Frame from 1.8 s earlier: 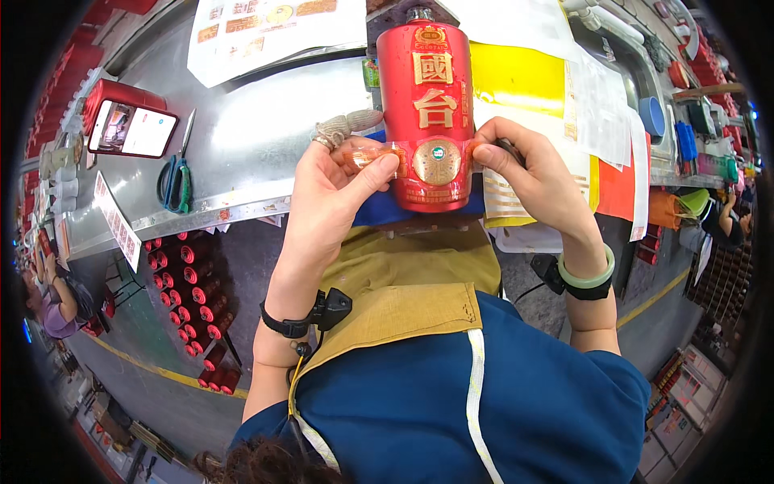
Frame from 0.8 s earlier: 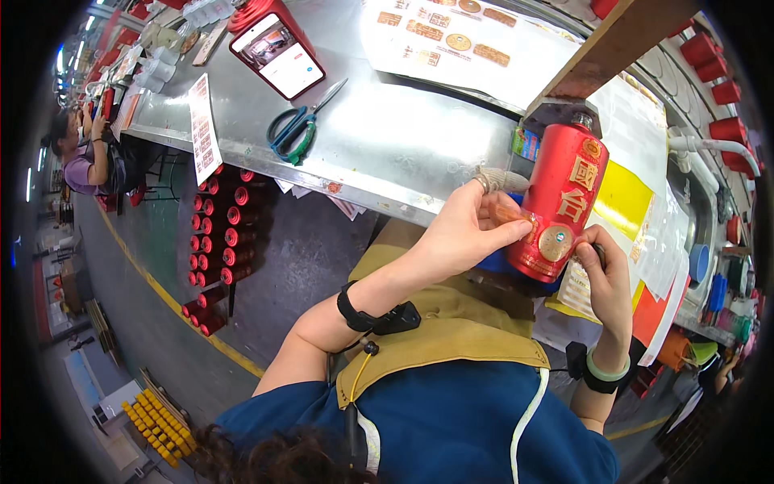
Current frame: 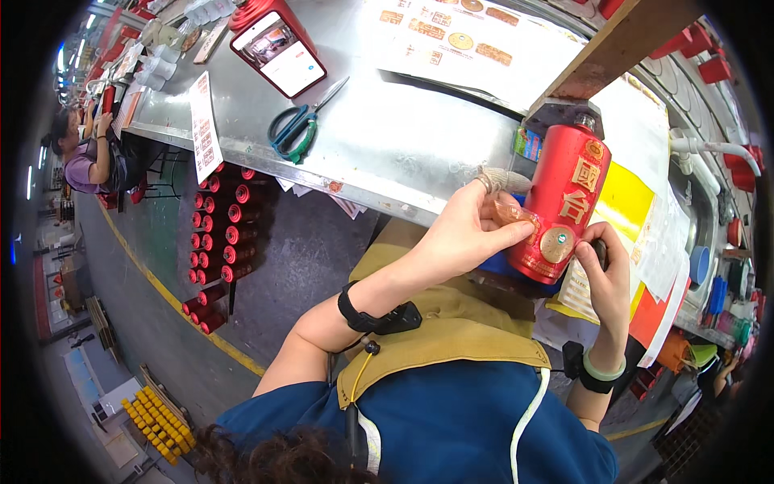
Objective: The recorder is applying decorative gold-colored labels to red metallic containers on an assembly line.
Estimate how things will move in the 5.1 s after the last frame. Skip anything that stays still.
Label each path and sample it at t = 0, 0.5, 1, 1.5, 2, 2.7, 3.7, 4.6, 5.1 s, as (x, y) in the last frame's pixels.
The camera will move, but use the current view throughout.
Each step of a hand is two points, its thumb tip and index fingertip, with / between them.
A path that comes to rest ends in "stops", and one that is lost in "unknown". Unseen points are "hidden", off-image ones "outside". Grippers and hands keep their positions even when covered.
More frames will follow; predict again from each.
gold label strip with medallion: (556, 243) (547, 239) (552, 241) (573, 236) (535, 234) (535, 235) (543, 237) stops
dark green scraper card: (600, 253) (572, 268) (577, 261) (596, 273) (599, 268) (578, 257) (580, 273) (587, 270) (583, 268)
left hand: (530, 228)/(523, 188) (515, 220)/(501, 199) (513, 220)/(504, 200) (525, 303)/(526, 204) (528, 261)/(538, 175) (553, 233)/(540, 163) (534, 235)/(527, 160) (546, 241)/(534, 159) (547, 246)/(531, 159)
right hand: (575, 244)/(582, 245) (519, 268)/(595, 201) (522, 266)/(589, 204) (529, 284)/(601, 203) (544, 260)/(594, 203) (550, 243)/(564, 210) (583, 258)/(580, 251) (569, 252)/(577, 256) (566, 252)/(575, 254)

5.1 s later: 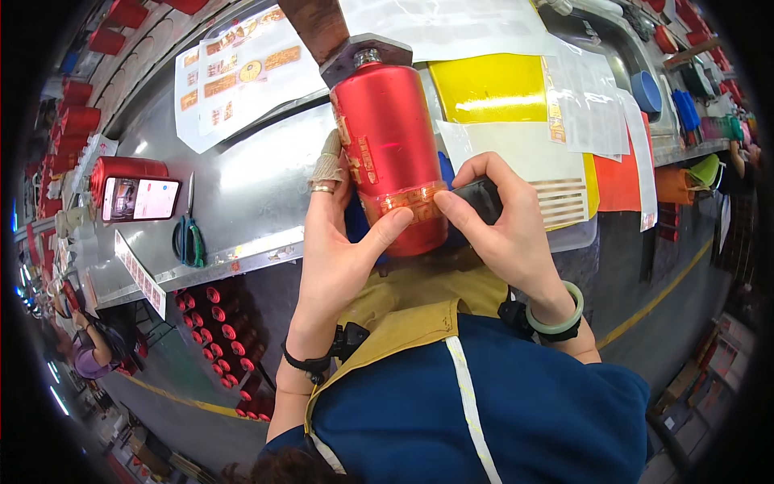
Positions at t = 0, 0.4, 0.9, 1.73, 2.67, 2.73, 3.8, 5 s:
right hand: (443, 199)/(462, 190) (461, 186)/(471, 178) (481, 178)/(479, 158) (485, 171)/(481, 152) (475, 191)/(464, 183) (476, 192)/(464, 184) (442, 211)/(459, 195) (447, 199)/(463, 190)

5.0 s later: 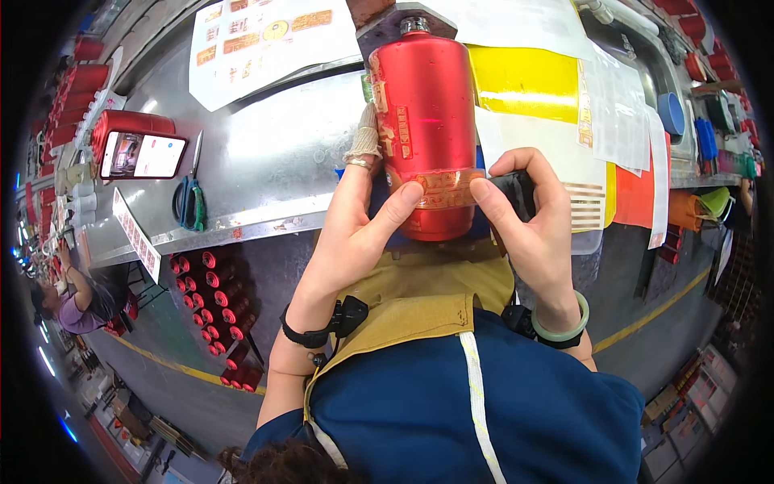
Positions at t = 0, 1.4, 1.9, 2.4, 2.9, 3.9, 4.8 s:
gold label strip with medallion: (435, 189) (433, 185) (418, 186) (445, 183) (427, 185) stops
dark green scraper card: (510, 196) (494, 197) (453, 195) (532, 117) (523, 168) (510, 173) (508, 176)
right hand: (475, 187)/(492, 179) (494, 180)/(498, 152) (477, 184)/(454, 158) (536, 109)/(526, 81) (481, 168)/(491, 114) (472, 168)/(468, 126) (464, 176)/(466, 125)

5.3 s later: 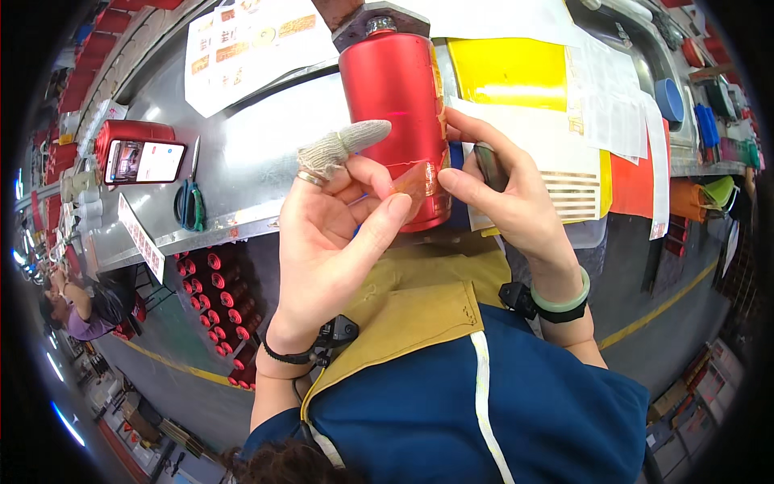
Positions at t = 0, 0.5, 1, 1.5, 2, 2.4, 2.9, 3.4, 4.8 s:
gold label strip with medallion: (415, 184) (405, 182) (406, 182) (407, 181) (409, 180) (408, 181) (407, 179) (421, 178) (425, 172)
left hand: (397, 204)/(375, 128) (371, 185)/(346, 128) (368, 187)/(346, 132) (369, 184)/(349, 131) (371, 186)/(350, 130) (372, 185)/(345, 129) (356, 173)/(331, 121) (427, 225)/(402, 160) (413, 222)/(363, 136)
right hand: (442, 179)/(442, 114) (440, 179)/(443, 116) (442, 179)/(444, 116) (441, 178)/(445, 119) (442, 178)/(444, 118) (442, 177)/(445, 117) (435, 179)/(445, 117) (441, 175)/(454, 112) (505, 129)/(487, 97)

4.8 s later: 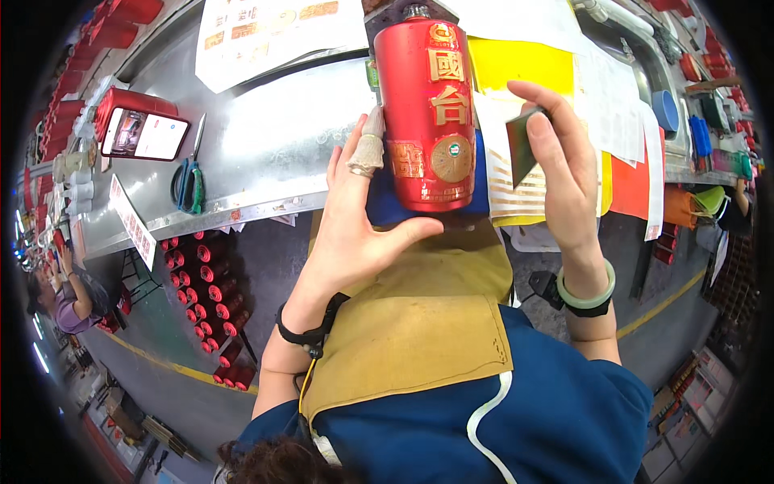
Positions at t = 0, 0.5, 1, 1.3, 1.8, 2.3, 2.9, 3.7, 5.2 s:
gold label strip with medallion: (445, 159) (440, 155) (436, 151) (436, 152) (424, 153) (427, 153) (429, 154) (413, 157) (419, 160)
dark green scraper card: (522, 145) (508, 162) (502, 162) (511, 162) (506, 169) (508, 165) (478, 201) (447, 112) (472, 97)
left hand: (429, 208)/(385, 119) (423, 183)/(374, 105) (422, 176)/(386, 108) (408, 174)/(390, 113) (419, 192)/(415, 174) (418, 194)/(419, 170) (410, 205)/(399, 178) (431, 191)/(380, 117) (418, 202)/(379, 120)
right hand: (530, 119)/(512, 89) (463, 163)/(469, 117) (454, 165)/(466, 115) (472, 153)/(469, 117) (463, 171)/(467, 128) (460, 166)/(463, 132) (492, 183)/(496, 156) (473, 148)/(457, 135) (478, 130)/(468, 121)

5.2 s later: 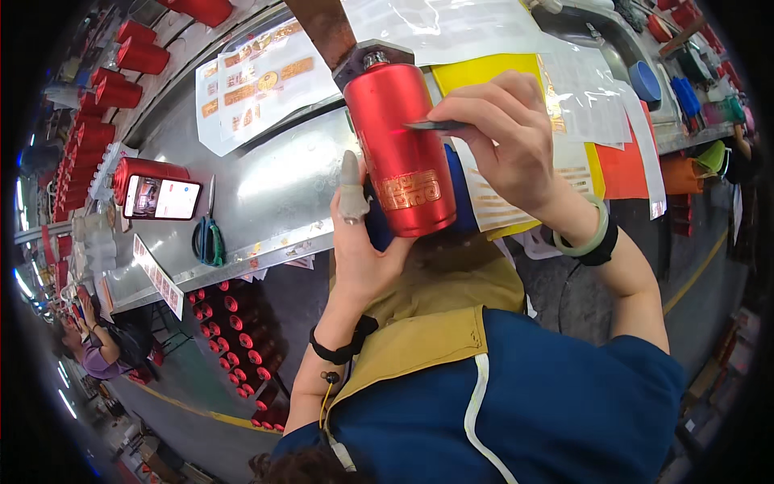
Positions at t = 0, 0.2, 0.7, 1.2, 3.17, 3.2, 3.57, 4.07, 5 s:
gold label strip with medallion: (409, 190) (416, 188) (421, 187) (433, 184) (416, 186) (417, 186) (422, 187) (418, 185) (428, 190)
dark green scraper card: (435, 126) (419, 259) (441, 123) hidden (487, 197) (492, 196) (491, 190) (507, 178) (502, 172)
left hand: (416, 228)/(365, 161) (413, 223)/(387, 174) (415, 216)/(372, 167) (428, 214)/(369, 159) (406, 226)/(398, 211) (406, 224)/(402, 213) (424, 214)/(454, 207) (404, 230)/(401, 219) (427, 211)/(431, 166)
right hand: (448, 154)/(435, 148) (452, 233)/(438, 235) (444, 147)/(440, 131) (437, 222)/(417, 218) (491, 175)/(495, 167) (494, 173)/(498, 165) (498, 165)/(499, 154) (516, 155)/(513, 141) (511, 153)/(505, 132)

